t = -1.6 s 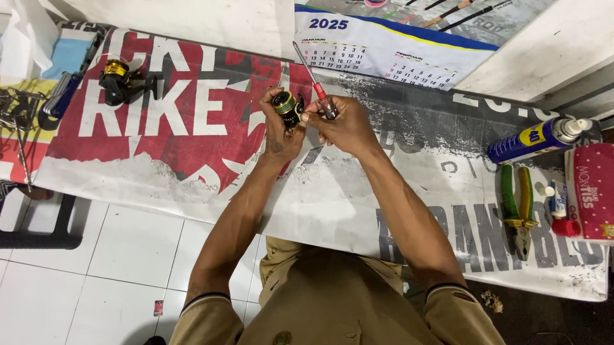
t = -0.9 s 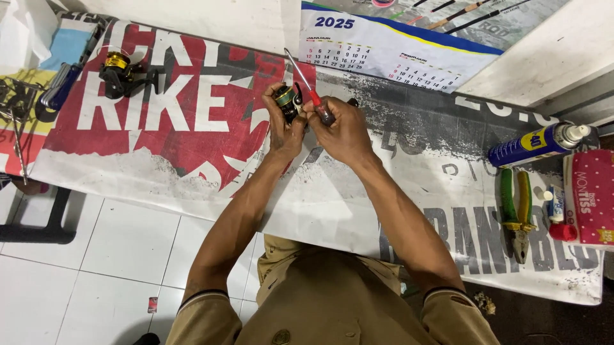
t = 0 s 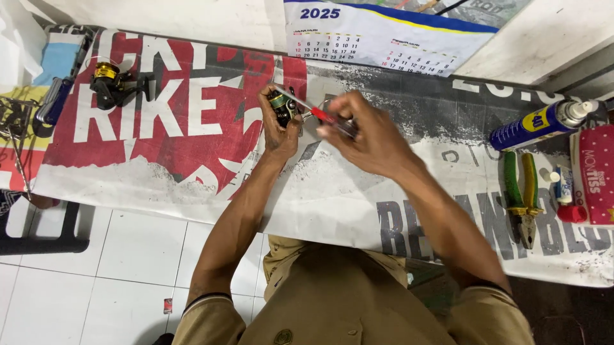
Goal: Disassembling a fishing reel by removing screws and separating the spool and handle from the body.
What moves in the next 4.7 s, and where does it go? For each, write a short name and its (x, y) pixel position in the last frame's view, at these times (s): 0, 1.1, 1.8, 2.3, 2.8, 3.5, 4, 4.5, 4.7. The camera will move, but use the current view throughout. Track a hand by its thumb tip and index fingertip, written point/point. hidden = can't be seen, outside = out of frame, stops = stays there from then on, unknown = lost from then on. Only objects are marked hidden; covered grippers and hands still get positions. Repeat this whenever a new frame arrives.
screwdriver with red and clear handle: (319, 114) (342, 126) (343, 125) (339, 125) (343, 125) stops
left hand: (299, 115)/(282, 87) (302, 118)/(284, 89) stops
right hand: (327, 136)/(332, 115) (354, 134)/(354, 127) (356, 132)/(355, 126) (354, 134)/(358, 134) (355, 140)/(358, 123) (351, 127)/(368, 122) (358, 130)/(370, 130) (363, 132)/(367, 135) (365, 140)/(360, 127)

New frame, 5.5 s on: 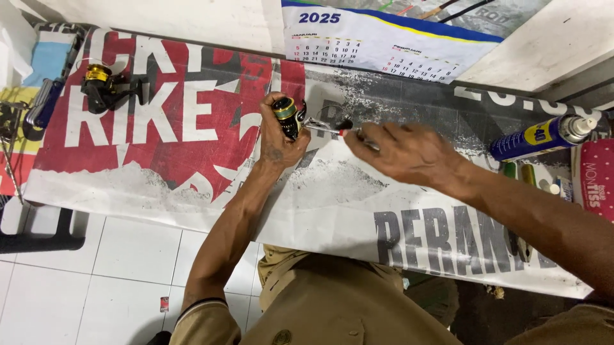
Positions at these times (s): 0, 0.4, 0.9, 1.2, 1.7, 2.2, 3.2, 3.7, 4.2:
screwdriver with red and clear handle: (342, 133) (344, 137) (345, 138) (345, 134) (351, 138) (350, 143) stops
right hand: (360, 142)/(353, 136) (354, 152)/(352, 136) (358, 141)/(351, 138) (368, 144)/(355, 137) (371, 153)/(356, 138) (361, 159)/(358, 141) (366, 150)/(357, 149) (368, 150)/(361, 148) (363, 159)/(355, 140)

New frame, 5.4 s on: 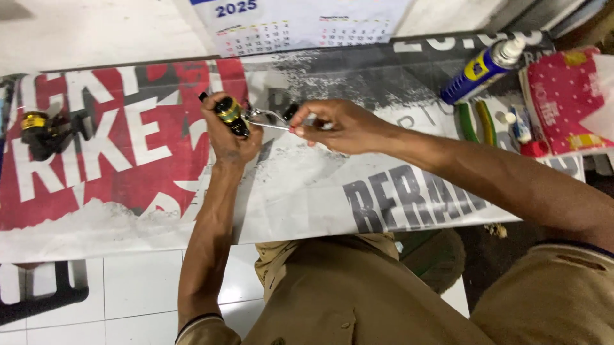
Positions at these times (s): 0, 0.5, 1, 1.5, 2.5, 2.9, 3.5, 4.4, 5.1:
black and gold fishing reel with green line: (233, 116) (216, 112) (234, 119) (250, 130) (233, 123) (234, 125) (235, 126) stops
screwdriver with red and clear handle: (293, 129) (369, 55) (361, 104) stops
left hand: (247, 119)/(227, 96) (231, 115)/(209, 96) (246, 133)/(226, 100) (235, 125)/(242, 96) (219, 122)/(229, 97) (221, 125)/(233, 100) (222, 127)/(234, 103) (223, 124)/(237, 102) (225, 129)/(238, 103)
right hand: (298, 131)/(294, 126) (374, 71)/(371, 57) (363, 113)/(366, 98) (256, 135)/(240, 114) (251, 134)/(240, 110) (248, 124)/(238, 108) (251, 123)/(241, 103) (252, 144)/(243, 121) (247, 144)/(235, 114)

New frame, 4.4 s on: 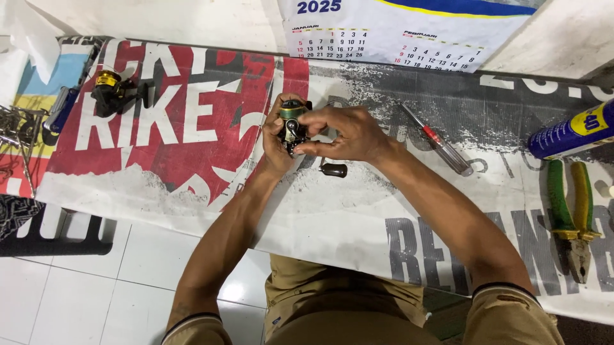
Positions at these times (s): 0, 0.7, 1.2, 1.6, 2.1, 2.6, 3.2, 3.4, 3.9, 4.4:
black and gold fishing reel with green line: (294, 125) (291, 129) (289, 124) (286, 123) (289, 125) (289, 122) (284, 117) stops
left hand: (278, 119)/(298, 100) (279, 124)/(299, 101) (273, 122)/(292, 100) (272, 120)/(289, 99) (278, 123)/(293, 101) (275, 117)/(292, 95) (263, 110)/(291, 98) (264, 112)/(274, 87) (269, 123)/(268, 95) (267, 122)/(272, 93)
right hand: (302, 147)/(300, 121) (298, 145)/(295, 111) (301, 149)/(301, 133) (307, 123)/(303, 107) (299, 146)/(300, 119) (303, 142)/(300, 111) (310, 116)/(305, 97) (320, 106)/(310, 93) (290, 140)/(307, 99) (294, 134)/(302, 112)

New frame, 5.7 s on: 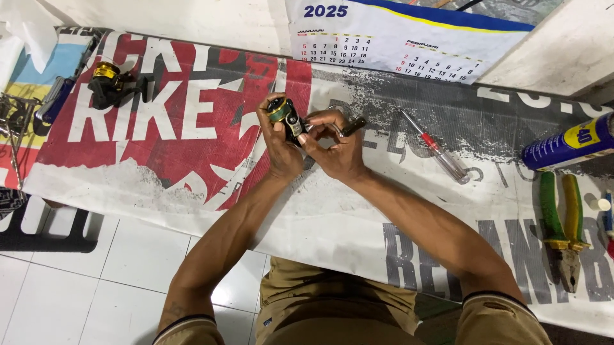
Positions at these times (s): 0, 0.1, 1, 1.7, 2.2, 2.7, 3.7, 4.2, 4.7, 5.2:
black and gold fishing reel with green line: (288, 119) (287, 117) (287, 117) (289, 118) (298, 123) (293, 119) (293, 122) (301, 133) (318, 145) (318, 143)
left hand: (279, 125)/(280, 96) (276, 124)/(279, 96) (276, 122)/(280, 92) (275, 120)/(283, 94) (292, 119)/(310, 98) (278, 115)/(298, 94) (282, 117)/(300, 97) (320, 157)/(299, 87) (332, 162)/(295, 98) (333, 170)/(318, 80)
right hand: (299, 134)/(308, 119) (300, 134)/(308, 118) (293, 144)/(309, 119) (306, 134)/(311, 128) (302, 157)/(305, 96) (298, 152)/(307, 142) (311, 125)/(319, 107) (358, 115)/(322, 93) (319, 144)/(321, 128) (318, 140)/(316, 125)

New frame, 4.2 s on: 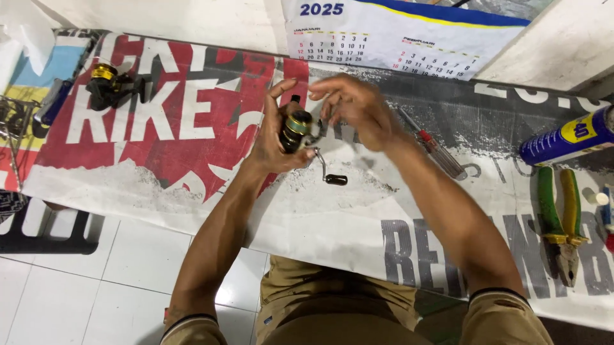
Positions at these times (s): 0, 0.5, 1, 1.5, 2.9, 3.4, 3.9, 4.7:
black and gold fishing reel with green line: (296, 129) (313, 141) (312, 139) (311, 132) (296, 119) (266, 109) (269, 107) (296, 119)
left hand: (315, 154)/(292, 83) (327, 158)/(288, 94) (328, 166)/(311, 76) (326, 168)/(286, 73) (296, 170)/(257, 67) (231, 138)/(255, 71) (220, 136)/(258, 74) (266, 163)/(254, 72)
right hand: (351, 110)/(316, 89) (313, 140)/(315, 124) (312, 137)/(310, 121) (307, 138)/(319, 100) (312, 125)/(306, 107) (295, 148)/(289, 128) (300, 143)/(281, 127) (298, 120)/(303, 107)

